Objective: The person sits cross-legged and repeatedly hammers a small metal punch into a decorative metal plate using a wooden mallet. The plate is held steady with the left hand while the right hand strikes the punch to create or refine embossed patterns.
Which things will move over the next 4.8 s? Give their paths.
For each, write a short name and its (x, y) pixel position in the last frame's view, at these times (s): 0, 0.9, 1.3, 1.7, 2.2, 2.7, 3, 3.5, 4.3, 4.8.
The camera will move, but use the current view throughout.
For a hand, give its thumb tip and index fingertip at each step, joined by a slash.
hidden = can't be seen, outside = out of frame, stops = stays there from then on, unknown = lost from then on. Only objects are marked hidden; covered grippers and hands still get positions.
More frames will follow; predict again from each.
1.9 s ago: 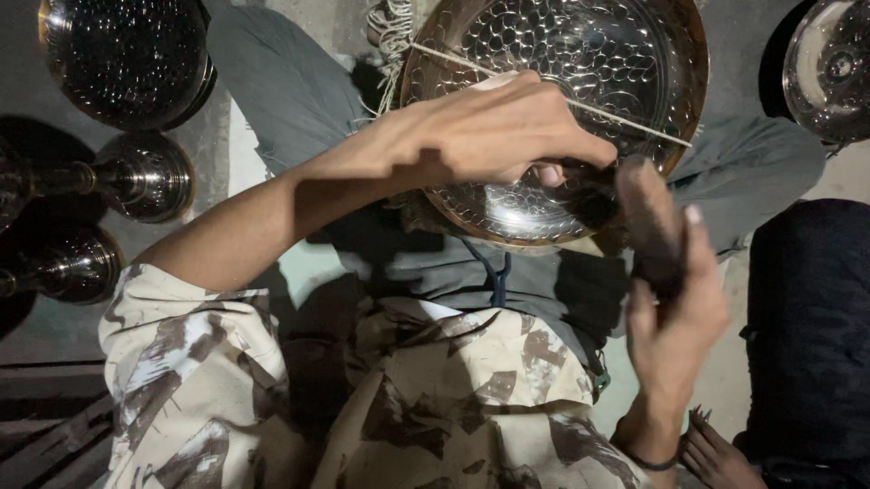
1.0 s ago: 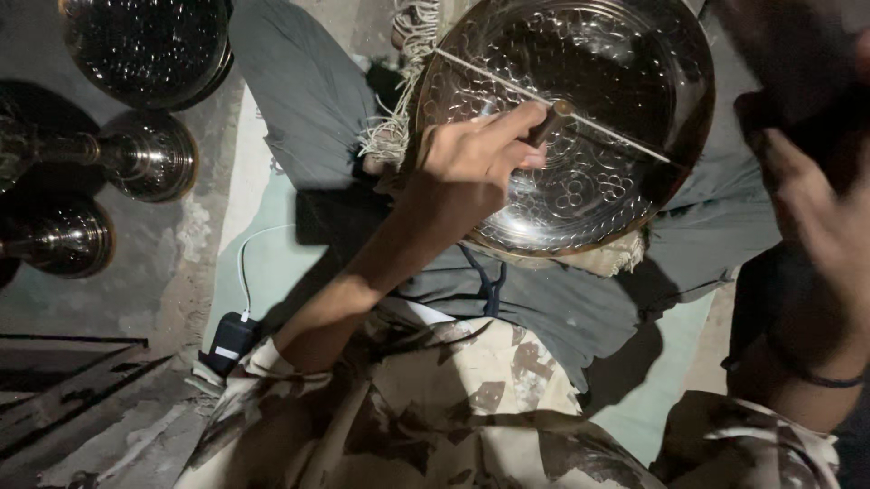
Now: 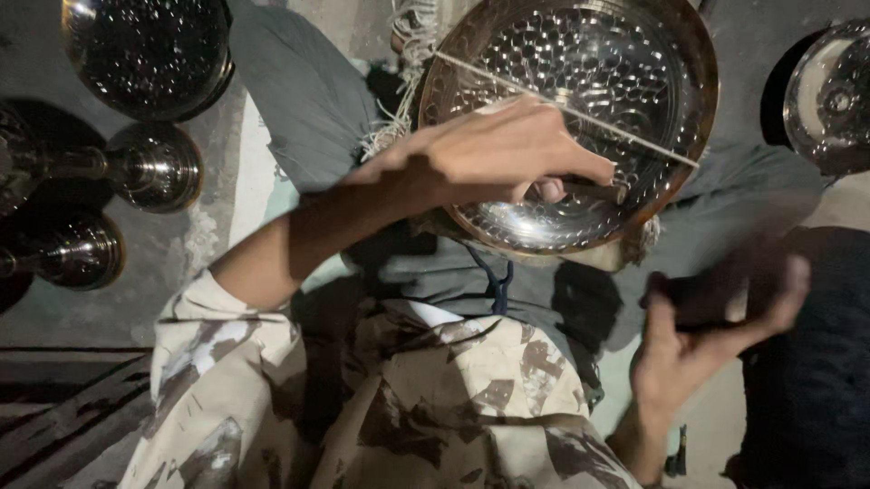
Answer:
wooden mallet: (727, 278) (631, 133) (668, 113) (617, 105) (569, 103) (781, 140) (833, 117) (834, 177) (689, 238) (749, 202)
small metal punch: (595, 190) (571, 139) (560, 134) (553, 130) (506, 124) (462, 126) (592, 124) (632, 124) (618, 199) (614, 169)
left hand: (577, 177)/(615, 165) (551, 144)/(559, 140) (554, 156)/(559, 135) (552, 156)/(561, 123) (508, 138)/(515, 123) (479, 145)/(479, 140) (572, 137)/(613, 98) (583, 132)/(635, 106) (581, 175)/(632, 177) (589, 150)/(641, 143)
right hand: (649, 293)/(767, 267) (688, 240)/(721, 162) (699, 240)/(690, 112) (669, 194)/(702, 78) (710, 210)/(679, 99) (655, 206)/(713, 188) (734, 158)/(847, 128) (772, 208)/(806, 184) (661, 269)/(766, 242) (711, 257)/(740, 174)

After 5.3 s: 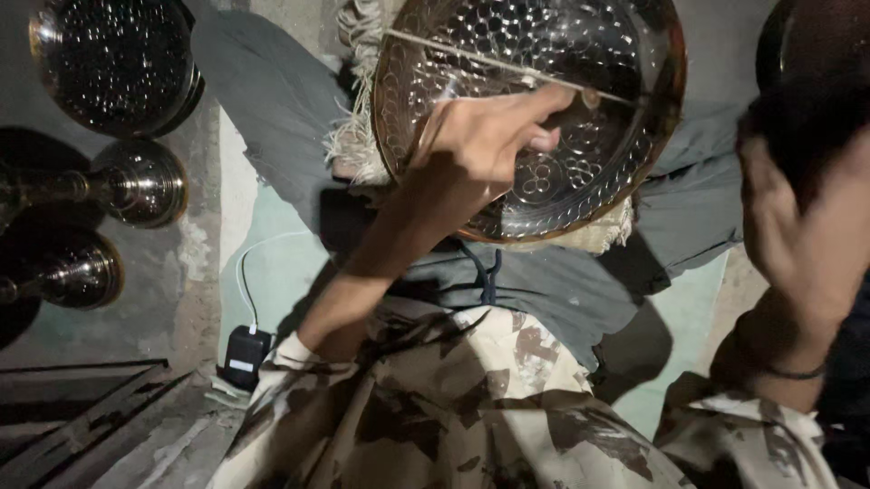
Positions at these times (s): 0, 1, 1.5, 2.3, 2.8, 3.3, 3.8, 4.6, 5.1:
wooden mallet: (816, 95) (541, 76) (798, 117) (754, 225) (668, 209) (766, 158) (652, 103) (560, 63) (773, 179)
small metal punch: (571, 110) (511, 125) (553, 112) (604, 156) (594, 175) (592, 140) (547, 122) (502, 130) (537, 103)
left hand: (538, 119)/(563, 97) (516, 127)/(518, 124) (559, 130)/(575, 91) (585, 157)/(620, 135) (585, 177)/(621, 159) (567, 151)/(590, 120) (522, 125)/(554, 99) (494, 147)/(501, 135) (541, 130)/(544, 119)
right hand: (752, 176)/(760, 63) (735, 97)/(620, 13) (718, 204)/(833, 153) (680, 236)/(861, 221) (667, 246)/(706, 175) (717, 222)/(736, 125) (734, 188)/(735, 87) (698, 114)/(617, 14) (689, 213)/(813, 194)

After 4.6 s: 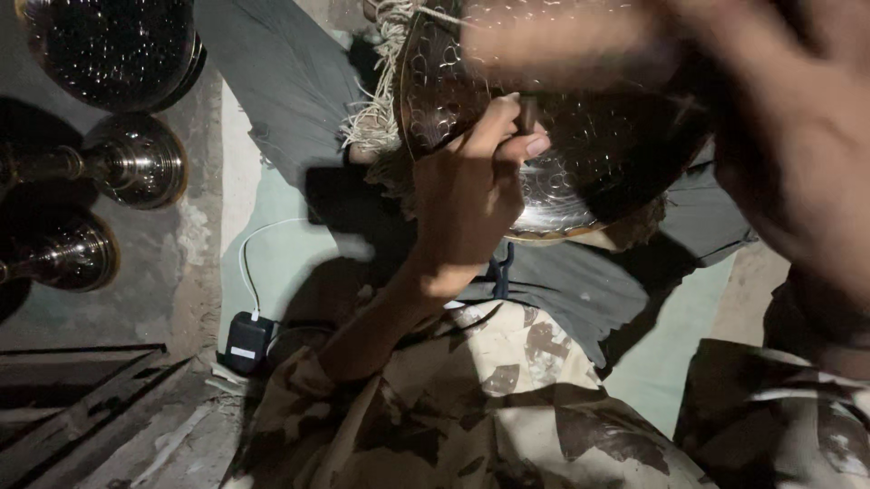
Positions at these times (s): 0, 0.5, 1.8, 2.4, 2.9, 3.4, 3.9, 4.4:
wooden mallet: (598, 48) (797, 178) (747, 233) (684, 213) (772, 131) (712, 46) (757, 100) (796, 134)
small metal punch: (526, 118) (568, 91) (620, 168) (610, 170) (598, 130) (552, 111) (575, 119) (577, 123)
left hand: (516, 136)/(526, 123) (571, 120)/(574, 108) (588, 181)/(647, 148) (587, 152)/(646, 151) (558, 134)/(598, 110) (518, 158)/(546, 107) (548, 149)/(574, 109) (561, 149)/(578, 110)
right hand: (742, 109)/outside (707, 210)/(838, 195) (672, 258)/(807, 227) (675, 260)/(746, 213) (746, 234)/(751, 102) (735, 139)/(694, 11) (721, 182)/(802, 50) (763, 241)/(768, 107)

